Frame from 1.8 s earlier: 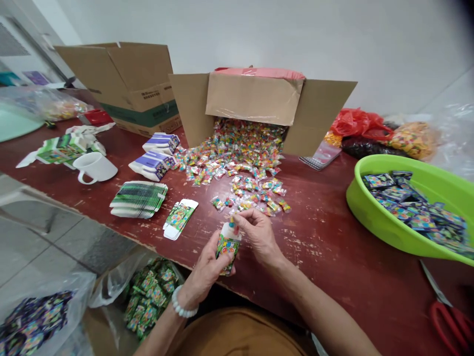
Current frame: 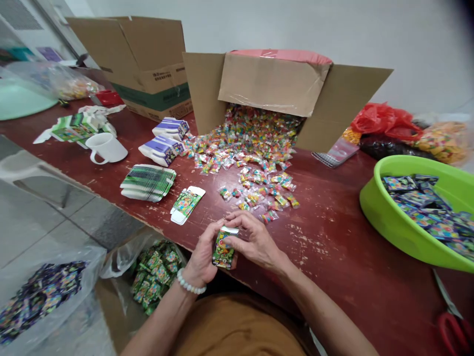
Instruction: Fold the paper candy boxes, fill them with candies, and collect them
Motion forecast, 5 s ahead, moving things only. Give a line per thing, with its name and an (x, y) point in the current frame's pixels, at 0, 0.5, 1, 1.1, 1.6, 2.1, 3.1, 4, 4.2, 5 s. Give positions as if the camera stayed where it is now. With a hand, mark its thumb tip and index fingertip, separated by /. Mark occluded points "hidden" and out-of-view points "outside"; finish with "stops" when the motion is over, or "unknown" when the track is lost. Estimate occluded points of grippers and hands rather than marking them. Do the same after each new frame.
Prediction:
green paper candy box: (224, 248) (222, 250) (221, 245) (220, 248) (204, 265) (118, 263) hidden hidden hidden hidden
green paper candy box: (187, 203) (187, 203) (187, 203) (187, 203) (187, 203) (187, 203) (192, 201) (222, 248) (223, 241) (230, 239)
left hand: (226, 221)/(231, 220) (225, 223)/(234, 221) (221, 222)/(226, 223) (219, 223)/(225, 224) (207, 237)/(213, 237) (134, 263)/(122, 250) (201, 210)/(191, 194) (226, 261)/(241, 256) (235, 250)/(237, 259) (231, 236)/(223, 221)
right hand: (226, 238)/(227, 230) (229, 227)/(231, 235) (225, 261)/(214, 224) (224, 263)/(213, 226) (210, 276)/(196, 242) (217, 250)/(215, 226) (220, 240)/(219, 227) (232, 233)/(232, 208) (240, 232)/(241, 210) (236, 224)/(236, 218)

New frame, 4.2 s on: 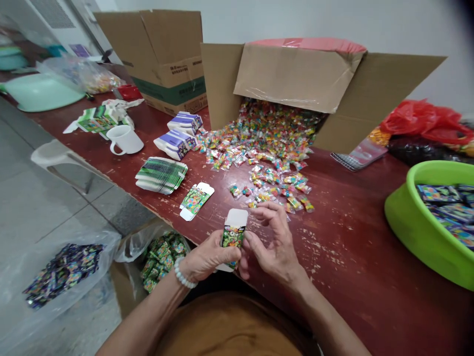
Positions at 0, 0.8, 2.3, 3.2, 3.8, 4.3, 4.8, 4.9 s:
green paper candy box: (233, 240) (240, 239) (228, 246) (207, 233) (229, 231) (231, 246) stops
small wrapped candy: (235, 191) (235, 191) (235, 191) (236, 203) (248, 220) hidden hidden hidden
left hand: (245, 252)/(246, 261) (241, 236)/(232, 219) (227, 219)/(245, 229) (212, 225)/(211, 212) (230, 233)/(225, 222) (240, 252)/(247, 226) (231, 222)/(244, 224) (234, 225)/(244, 225)
right hand: (250, 232)/(252, 210) (247, 224)/(247, 218) (235, 230)/(233, 235) (238, 199)/(236, 198) (243, 219)/(249, 213) (241, 222)/(233, 225) (245, 226)/(239, 216) (239, 232)/(235, 222)

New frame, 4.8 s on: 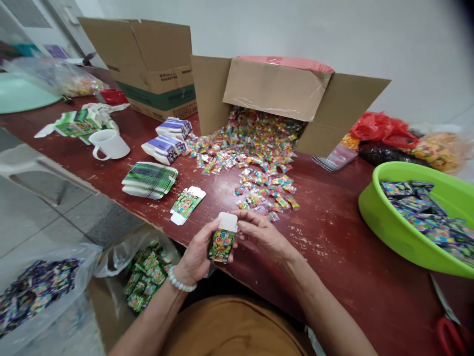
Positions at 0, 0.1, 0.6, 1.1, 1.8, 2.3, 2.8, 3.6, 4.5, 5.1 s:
green paper candy box: (222, 243) (222, 245) (221, 244) (221, 246) (219, 241) (144, 264) hidden hidden hidden hidden
green paper candy box: (187, 204) (187, 204) (187, 204) (187, 204) (187, 204) (187, 204) (186, 200) (220, 252) (224, 249) (221, 239)
left hand: (224, 221)/(236, 223) (227, 224)/(236, 225) (217, 214)/(235, 214) (218, 217)/(237, 219) (215, 215)/(232, 215) (159, 256)/(155, 245) (190, 207)/(177, 199) (224, 256)/(239, 259) (228, 259)/(238, 269) (237, 242)/(234, 242)
right hand: (237, 224)/(231, 215) (232, 230)/(228, 221) (227, 231)/(222, 230) (225, 228)/(224, 230) (222, 257)/(216, 220) (210, 259)/(213, 223) (221, 249)/(218, 228) unknown

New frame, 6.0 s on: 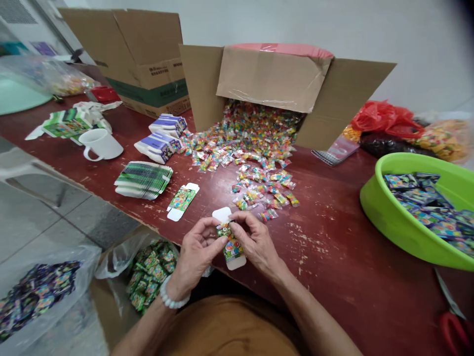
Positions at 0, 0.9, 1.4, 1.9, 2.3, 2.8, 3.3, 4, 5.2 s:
green paper candy box: (230, 240) (220, 250) (224, 247) (227, 245) (215, 231) (227, 233) (236, 248) (227, 252) (221, 244)
small wrapped candy: (268, 215) (268, 215) (268, 215) (268, 215) (268, 212) (252, 215) hidden hidden hidden
left hand: (230, 238)/(222, 226) (219, 221)/(236, 239) (219, 224)/(240, 245) (230, 225)/(235, 222) (222, 227)/(212, 213) (224, 234)/(214, 226) (243, 247)/(245, 226) (226, 221)/(240, 227) (223, 219)/(231, 225)
right hand: (234, 226)/(231, 222) (231, 232)/(226, 234) (230, 224)/(232, 227) (240, 231)/(233, 221) (265, 217)/(262, 212) (247, 218)/(250, 212) (241, 223)/(240, 229) (235, 234)/(230, 235) (218, 269)/(226, 212)

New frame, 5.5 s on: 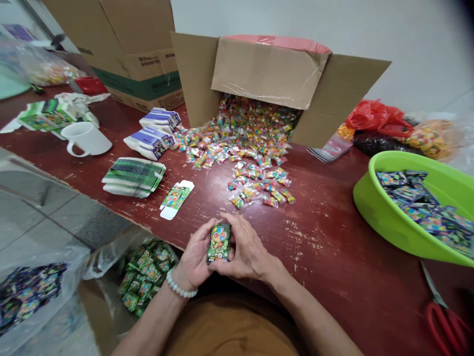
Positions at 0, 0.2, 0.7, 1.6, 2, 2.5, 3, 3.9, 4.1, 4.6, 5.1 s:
green paper candy box: (219, 242) (213, 251) (139, 269) hidden hidden hidden hidden hidden hidden hidden hidden
green paper candy box: (176, 198) (176, 198) (176, 198) (186, 203) (213, 246) (214, 246) (216, 246) (220, 237) (227, 232) (228, 242) (225, 246)
left hand: (218, 221)/(230, 220) (215, 228)/(221, 227) (155, 262)/(149, 249) (189, 214)/(177, 199) (222, 252)/(230, 245) (210, 259)/(236, 253) (223, 260)/(230, 265) (234, 239)/(234, 238) (230, 235)/(216, 215) (227, 231)/(225, 222) (224, 228)/(217, 218)
right hand: (215, 265)/(219, 215) (215, 268)/(208, 229) (192, 271)/(194, 228) (215, 230)/(218, 216) (226, 224)/(223, 220) (224, 233)/(221, 211) (229, 242)/(222, 233) (231, 224)/(232, 234) (235, 220)/(233, 219) (235, 220)/(233, 224) (234, 225)/(233, 228)

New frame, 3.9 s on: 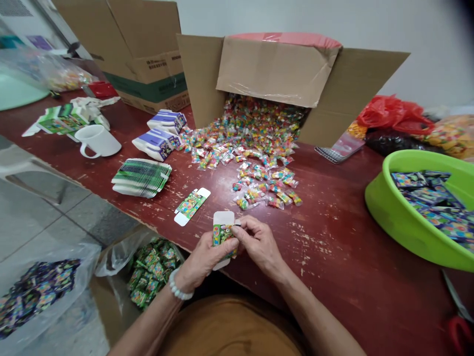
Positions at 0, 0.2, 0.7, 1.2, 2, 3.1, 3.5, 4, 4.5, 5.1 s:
green paper candy box: (224, 239) (231, 234) (232, 244) (229, 249) (226, 250) (204, 227) (219, 230) (232, 244) (229, 243) (227, 246)
small wrapped candy: (241, 203) (241, 203) (241, 203) (241, 203) (241, 203) (241, 217) (238, 225) (242, 226) hidden hidden
left hand: (239, 241)/(238, 241) (234, 237)/(220, 217) (230, 233)/(229, 224) (228, 230)/(221, 220) (219, 222)/(246, 237) (211, 221)/(203, 206) (218, 232)/(212, 220) (240, 253)/(242, 232) (232, 227)/(241, 225) (227, 222)/(242, 228)
right hand: (235, 227)/(236, 236) (239, 222)/(237, 221) (239, 222)/(238, 226) (238, 227)/(237, 230) (231, 226)/(230, 230) (242, 214)/(239, 214) (240, 224)/(248, 217) (248, 219)/(243, 216) (247, 217)/(248, 214) (234, 229)/(231, 228)

